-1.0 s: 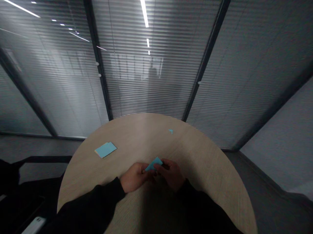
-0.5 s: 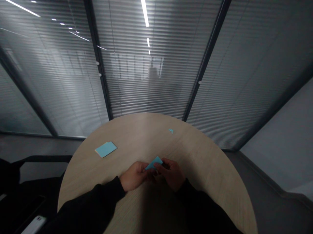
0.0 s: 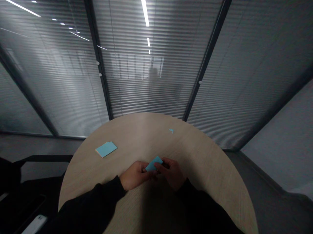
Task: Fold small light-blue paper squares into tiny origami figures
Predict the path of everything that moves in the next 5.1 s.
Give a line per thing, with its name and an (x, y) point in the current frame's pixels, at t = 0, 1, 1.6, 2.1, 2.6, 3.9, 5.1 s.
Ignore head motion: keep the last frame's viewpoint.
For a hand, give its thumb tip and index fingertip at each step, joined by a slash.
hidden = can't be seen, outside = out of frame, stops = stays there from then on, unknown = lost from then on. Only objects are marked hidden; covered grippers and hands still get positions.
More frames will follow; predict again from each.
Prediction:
left hand: (158, 173)/(157, 180) (152, 159)/(151, 158) (152, 160)/(152, 162) (152, 159)/(151, 163) (151, 159)/(151, 163) (154, 163)/(154, 166) (153, 159)/(155, 164)
right hand: (155, 164)/(156, 169) (157, 160)/(159, 165) (156, 160)/(158, 166) (156, 161)/(157, 166) (156, 161)/(157, 166) (155, 162)/(157, 164) (156, 159)/(156, 161)

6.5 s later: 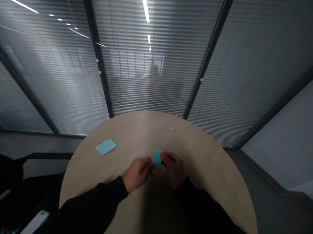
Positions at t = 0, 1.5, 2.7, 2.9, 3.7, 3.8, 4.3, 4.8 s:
left hand: (155, 163)/(153, 173) (153, 158)/(154, 158) (149, 155)/(149, 158) (149, 155)/(149, 157) (152, 161)/(152, 154) (156, 166)/(152, 156) (154, 162)/(153, 156) (153, 160)/(152, 157)
right hand: (161, 153)/(160, 155) (152, 161)/(155, 164) (157, 163)/(156, 161) (157, 163)/(156, 163) (158, 161)/(161, 160) (158, 160)/(161, 159) (156, 157)/(157, 162) (156, 157)/(159, 162)

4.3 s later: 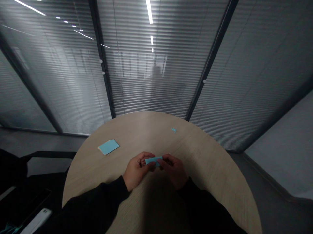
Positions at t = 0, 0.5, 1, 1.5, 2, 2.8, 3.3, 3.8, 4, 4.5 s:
light-blue folded paper square: (154, 160) (154, 161) (154, 161) (155, 161) (154, 162) (155, 163) (154, 164) stops
left hand: (156, 164)/(154, 158) (155, 162)/(153, 158) (155, 161)/(154, 157) (155, 160)/(155, 157) (156, 163)/(156, 161) (155, 160)/(155, 166) (155, 161)/(154, 164) (156, 162)/(156, 166) stops

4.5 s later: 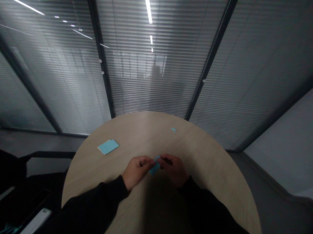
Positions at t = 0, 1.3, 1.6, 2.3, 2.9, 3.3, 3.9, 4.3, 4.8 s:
light-blue folded paper square: (155, 166) (151, 161) (147, 157) (149, 162) (153, 160) (154, 159) (148, 158) (152, 159) (156, 160)
left hand: (156, 162)/(156, 166) (157, 161)/(158, 163) (151, 153)/(152, 157) (152, 153)/(153, 157) (147, 150)/(156, 159) (152, 155)/(157, 161) (151, 157)/(149, 151) (152, 157)/(149, 149) (149, 154)/(152, 156)
right hand: (158, 159)/(157, 163) (152, 164)/(150, 168) (149, 167)/(150, 172) (151, 164)/(153, 170) (156, 162)/(156, 168) (156, 161)/(155, 169) (148, 174)/(154, 155) (160, 160)/(163, 150) (168, 166)/(159, 158)

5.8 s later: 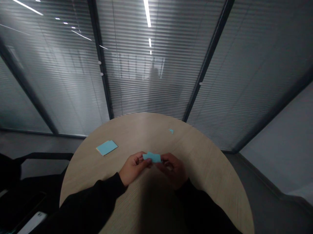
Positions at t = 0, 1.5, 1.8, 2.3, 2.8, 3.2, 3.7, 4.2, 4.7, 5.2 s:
left hand: (151, 160)/(151, 162) (151, 160)/(150, 154) (149, 158)/(147, 153) (150, 159)/(149, 157) (150, 157)/(150, 158) (150, 158)/(150, 158) (154, 163)/(153, 159) (153, 163)/(152, 163) stops
right hand: (158, 163)/(159, 162) (159, 159)/(161, 155) (158, 160)/(158, 158) (159, 159)/(158, 160) (157, 162)/(158, 165) (157, 163)/(158, 165) (157, 164)/(158, 166) (157, 162)/(160, 150) (157, 162)/(156, 161) (156, 163)/(156, 160)

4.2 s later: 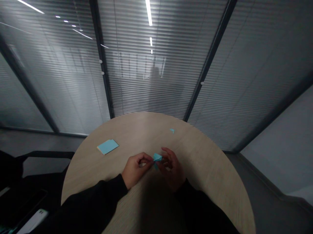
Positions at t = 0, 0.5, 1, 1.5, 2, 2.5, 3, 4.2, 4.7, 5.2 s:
light-blue folded paper square: (156, 159) (155, 162) (155, 159) (154, 163) (154, 163) (154, 165) (154, 167) (154, 168) (153, 157) (154, 155)
right hand: (158, 162)/(161, 150) (158, 161)/(157, 160) (157, 162)/(157, 160) (157, 161)/(158, 161) (157, 160)/(157, 158) (156, 161)/(155, 162) (156, 160)/(156, 162) (156, 161)/(156, 166) (158, 158)/(158, 154) (156, 161)/(153, 160)

